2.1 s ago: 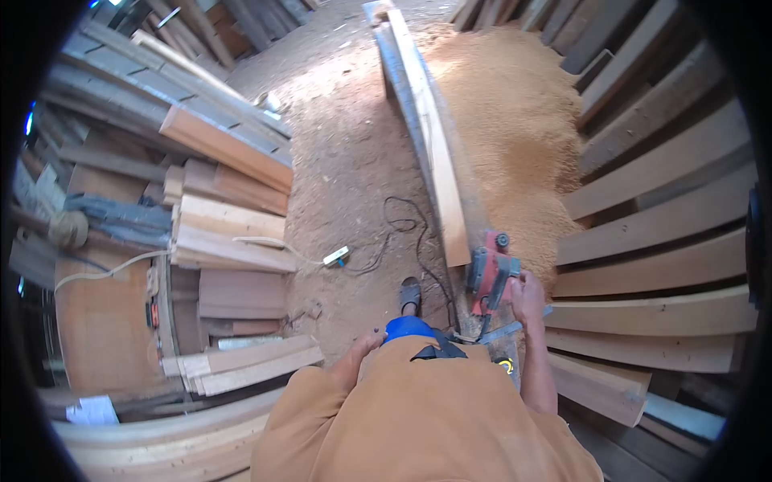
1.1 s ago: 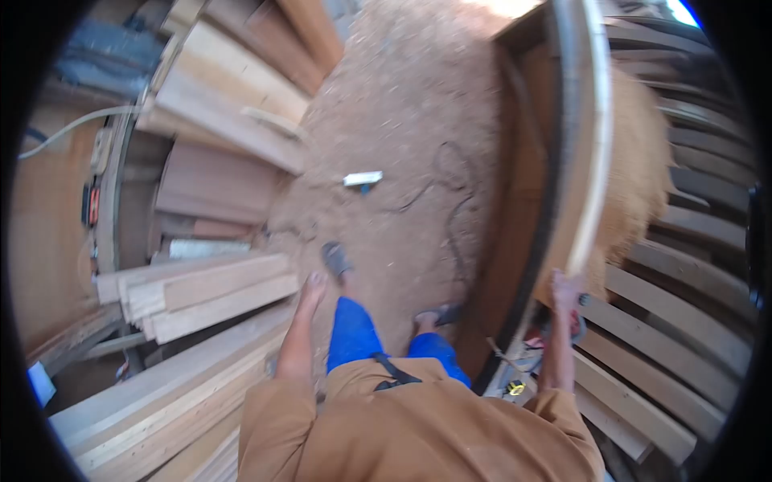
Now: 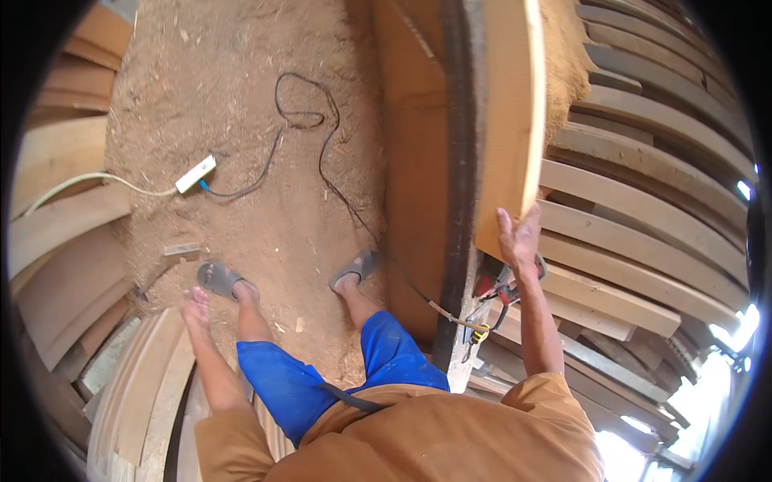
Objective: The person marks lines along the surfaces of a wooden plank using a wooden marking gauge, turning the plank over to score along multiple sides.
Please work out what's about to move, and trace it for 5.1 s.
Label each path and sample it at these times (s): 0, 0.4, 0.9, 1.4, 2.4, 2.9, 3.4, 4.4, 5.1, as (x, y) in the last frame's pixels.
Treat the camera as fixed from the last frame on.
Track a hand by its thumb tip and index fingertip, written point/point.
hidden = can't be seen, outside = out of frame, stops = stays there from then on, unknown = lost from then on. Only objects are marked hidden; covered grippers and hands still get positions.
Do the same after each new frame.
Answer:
long pale wooden plank: (515, 96) (515, 96) (515, 96) (515, 96) (515, 96) (515, 96) (515, 96) (520, 98) (518, 114)
wooden marking gauge: (175, 258) (251, 246) (584, 248) (618, 274) (606, 309) (558, 336) (567, 281) (528, 216) (537, 218)
red electric planer: (504, 281) (504, 281) (517, 277) (509, 303) stops
left hand: (182, 290)/(192, 286) (248, 305)/(259, 299) (568, 338)/(565, 320) (618, 330)/(613, 308) (621, 311)/(620, 286) (570, 336)/(582, 321) (563, 295)/(575, 279) (514, 260)/(503, 237) (516, 257)/(506, 246)
right hand: (502, 212)/(529, 201) (558, 252)/(588, 246) (519, 300)/(521, 282) (585, 317)/(572, 289) (605, 343)/(625, 298) (568, 325)/(541, 300) (567, 293)/(567, 256) (533, 225)/(538, 196) (540, 228)/(548, 198)

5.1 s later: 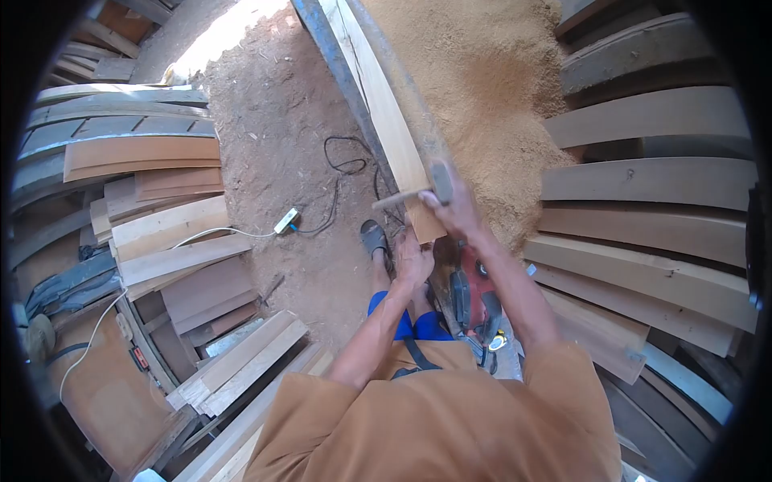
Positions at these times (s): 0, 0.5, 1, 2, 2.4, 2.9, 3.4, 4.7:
long pale wooden plank: (382, 108) (382, 105) (382, 96) (358, 61) (358, 52) (350, 39) (334, 21) outside
wooden marking gauge: (428, 189) (435, 208) (438, 219) (392, 101) (408, 142) (389, 95) (378, 71) (373, 58)
left hand: (432, 237)/(424, 227) (429, 242)/(411, 217) (438, 242)/(427, 229) (440, 197)/(393, 179) (441, 195)/(397, 181) (441, 192)/(397, 179) (416, 133)/(371, 120) (397, 96)/(357, 93)
right hand: (422, 199)/(436, 164) (430, 213)/(441, 183) (434, 222)/(448, 189) (388, 109)/(400, 86) (403, 146)/(418, 116) (387, 102)/(399, 81) (374, 77)/(388, 58) (365, 61)/(381, 39)

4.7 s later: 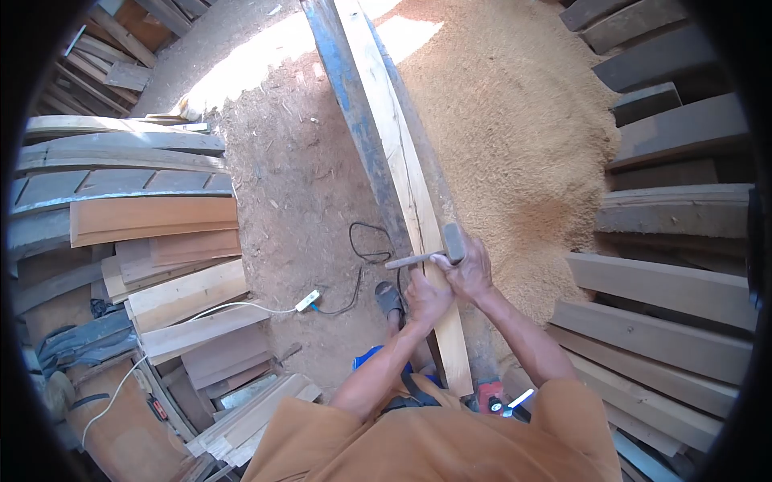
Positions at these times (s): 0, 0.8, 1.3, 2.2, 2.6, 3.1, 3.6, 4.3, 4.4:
long pale wooden plank: (407, 181) (421, 222) (424, 220) (421, 216) (419, 201) (400, 176) (398, 171) (394, 160) (398, 164)
wooden marking gauge: (440, 251) (445, 276) (457, 311) (481, 300) (452, 286) (419, 202) (409, 157) (394, 117) (398, 129)
left hand: (453, 280)/(412, 260) (456, 339)/(435, 310) (459, 369)/(444, 343) (426, 281)/(424, 278) (460, 313)/(435, 291) (456, 316)/(413, 285) (441, 267)/(400, 238) stops
right hand: (432, 254)/(450, 222) (441, 286)/(457, 254) (450, 320)/(469, 291) (478, 301)/(481, 293) (450, 290)/(468, 261) (416, 212)/(435, 176) (399, 168)/(411, 141) (388, 125)/(402, 98) (392, 138)/(410, 109)

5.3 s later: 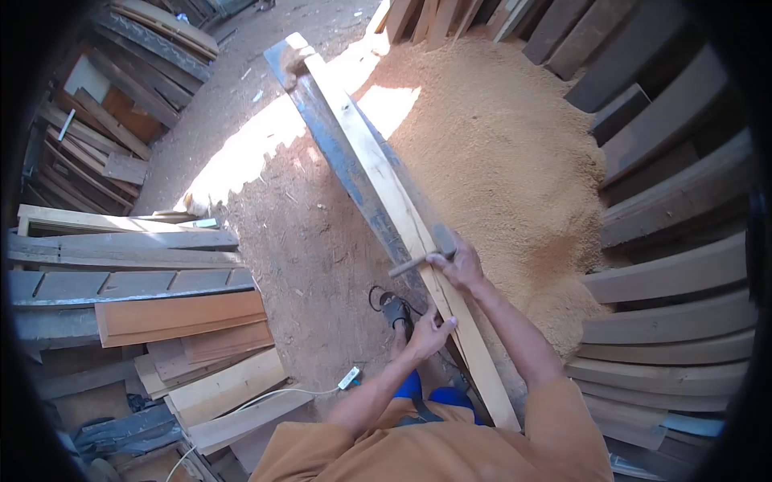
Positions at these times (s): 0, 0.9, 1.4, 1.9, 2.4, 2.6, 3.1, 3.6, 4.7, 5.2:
long pale wooden plank: (421, 247) (406, 221) (396, 201) (387, 185) (377, 165) (375, 159) (360, 140) (357, 146) (354, 138) (356, 138)
wooden marking gauge: (433, 252) (418, 229) (375, 147) (388, 170) (356, 115) (364, 129) (336, 87) (336, 94) (314, 63) (334, 91)
left hand: (454, 320)/(448, 301) (423, 267)/(415, 255) (421, 272)/(407, 253) (392, 210)/(379, 194) (382, 188)/(371, 177) (371, 166)/(371, 162) (361, 132)/(345, 128) (371, 139)/(339, 134) stops
right hand: (429, 261)/(439, 229) (416, 236)/(426, 203) (367, 154)/(378, 129) (385, 174)/(395, 148) (351, 121)/(360, 103) (359, 132)/(367, 111) (332, 91)/(341, 76) (331, 98)/(340, 83) (311, 66)/(321, 60) (331, 96)/(341, 80)

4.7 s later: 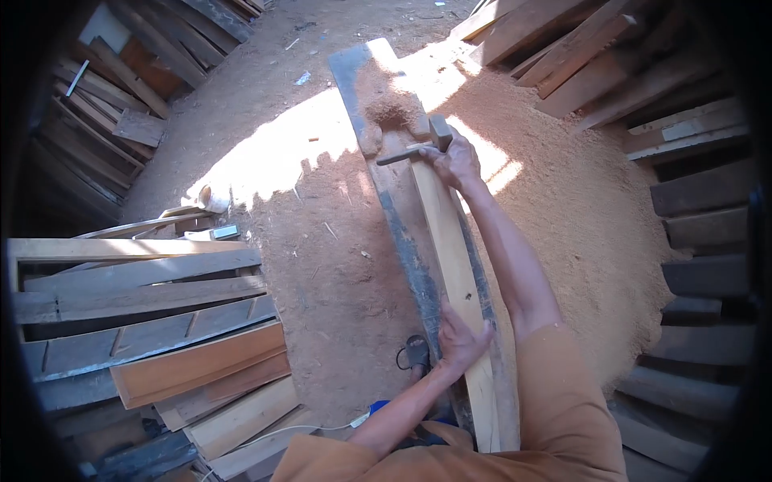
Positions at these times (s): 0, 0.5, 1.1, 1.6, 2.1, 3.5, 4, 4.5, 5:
long pale wooden plank: (470, 331) (471, 329) (473, 345) (480, 393) (481, 411) (406, 326) stops
wooden marking gauge: (427, 143) (458, 234) (467, 266) (490, 390) (479, 383) (370, 381) (373, 345) (293, 269) (280, 244)
left hand: (485, 323)/(442, 297) (487, 323)/(443, 296) (488, 319)/(446, 296) (486, 423)/(472, 397) (476, 431)/(474, 412) (354, 390)/(357, 393) (338, 331)/(348, 321) unknown
right hand: (423, 152)/(438, 138) (452, 242)/(471, 215) (460, 281)/(476, 255) (485, 398)/(506, 372) (481, 388)/(503, 367) (359, 395)/(373, 367) (367, 357)/(385, 322) (287, 284)/(301, 248) (270, 257)/(292, 230)

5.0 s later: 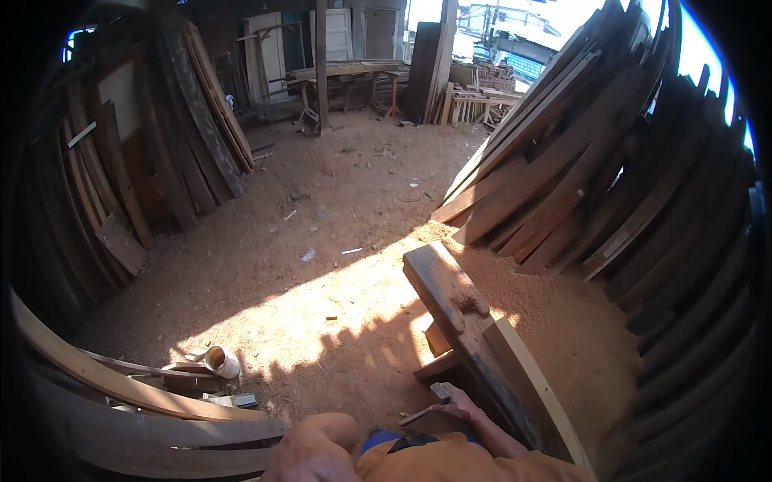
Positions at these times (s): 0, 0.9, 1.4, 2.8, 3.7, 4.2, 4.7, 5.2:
long pale wooden plank: (540, 395) (540, 395) (540, 395) (540, 395) (540, 395) (540, 395) (563, 427) (569, 450)
wooden marking gauge: (432, 399) (431, 357) (404, 403) hidden hidden (410, 373) (372, 444) (359, 479)
left hand: outside (232, 372)/(256, 381) (169, 196)/(179, 210) (485, 392)/(512, 371) (418, 360)/(440, 364) (412, 353)/(429, 361) (488, 345)/(509, 332) (495, 344)/(506, 330)
right hand: (429, 409)/(436, 388) (426, 368)/(435, 352) (405, 399)/(425, 403) (406, 472)/(422, 481) (409, 361)/(431, 373) (392, 381)/(411, 396) (370, 440)/(370, 453) (365, 474)/(360, 481)

